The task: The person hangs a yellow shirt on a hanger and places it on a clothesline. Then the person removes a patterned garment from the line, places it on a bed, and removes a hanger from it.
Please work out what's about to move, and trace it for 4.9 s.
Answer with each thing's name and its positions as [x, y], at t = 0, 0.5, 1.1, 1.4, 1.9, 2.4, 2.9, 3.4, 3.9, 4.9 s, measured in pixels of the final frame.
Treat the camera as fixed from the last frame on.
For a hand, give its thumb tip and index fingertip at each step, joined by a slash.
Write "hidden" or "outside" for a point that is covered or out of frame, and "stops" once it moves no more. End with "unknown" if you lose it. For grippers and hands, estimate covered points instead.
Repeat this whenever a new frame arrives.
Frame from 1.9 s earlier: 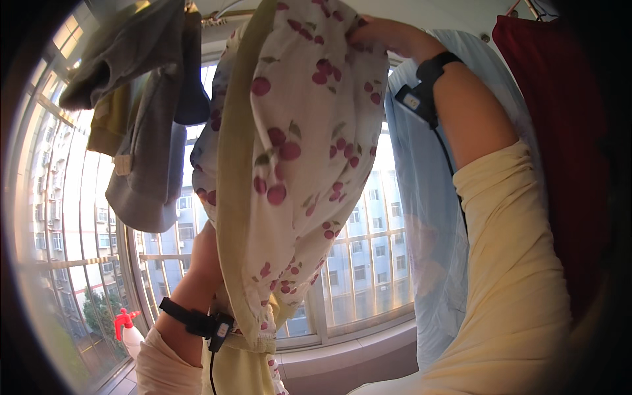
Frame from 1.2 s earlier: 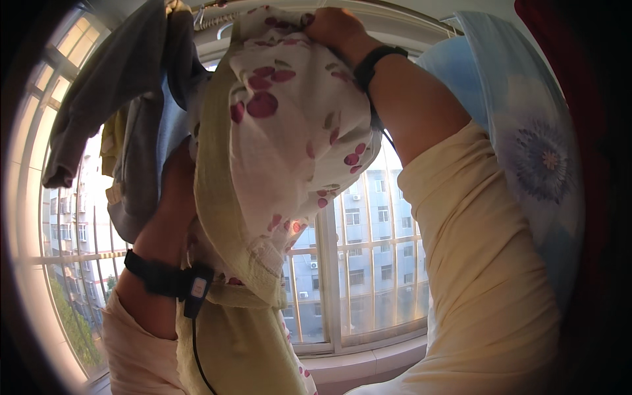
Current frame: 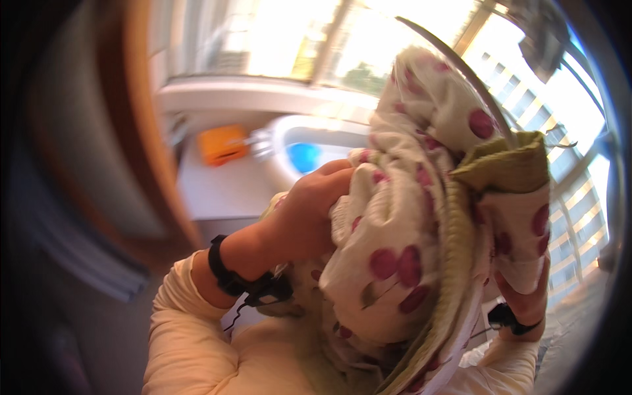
cherry-patterned cloth with green trim: [425, 232] [101, 349] hidden hidden hidden hidden hidden hidden hidden hidden

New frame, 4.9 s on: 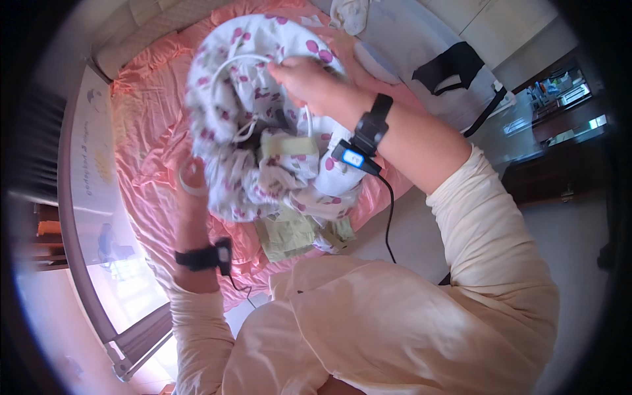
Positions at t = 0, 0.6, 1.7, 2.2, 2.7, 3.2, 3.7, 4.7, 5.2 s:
cherry-patterned cloth with green trim: [275, 133] [300, 138] [284, 159] [272, 184] [285, 182] [259, 175] [259, 175] hidden hidden
white spiral wire hanger: [252, 109] [270, 162] [212, 185] [178, 105] [128, 199] outside hidden hidden hidden
left hand: [205, 156]/[190, 143] [227, 157]/[222, 146] [138, 170]/[142, 185] [50, 216]/[74, 231] [67, 332]/[82, 334] outside unknown
right hand: [270, 66]/[275, 84] [309, 102]/[321, 121] [269, 67]/[282, 39] [250, 165]/[250, 160] [219, 165]/[217, 145] outside/[146, 381] unknown

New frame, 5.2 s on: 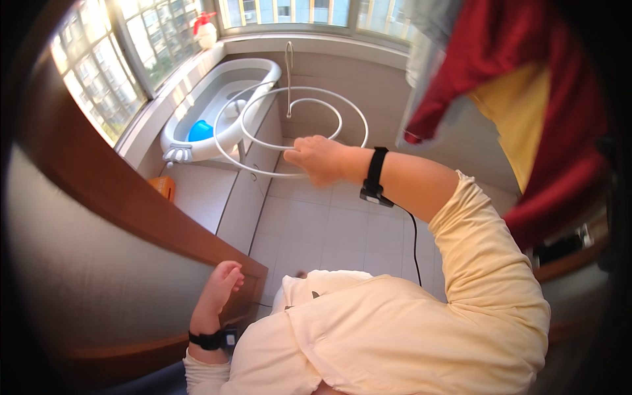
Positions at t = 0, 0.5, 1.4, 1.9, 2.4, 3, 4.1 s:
white spiral wire hanger: [291, 128] [243, 85] [240, 88] [240, 88] [240, 88] [240, 88] hidden
pale blue floral sheet: [430, 49] [430, 49] [430, 49] [430, 49] [430, 49] [445, 27] [434, 24]
left hand: [236, 271]/[239, 269] [236, 217]/[238, 218] [228, 146]/[231, 147] [176, 1]/outside outside [421, 58]/[423, 51] outside
right hand: [314, 172]/[295, 161] [254, 100]/[243, 101] [257, 106]/[252, 100] [325, 81]/[320, 73] [429, 71]/[443, 70] [437, 63]/[439, 64] [437, 63]/[439, 58]

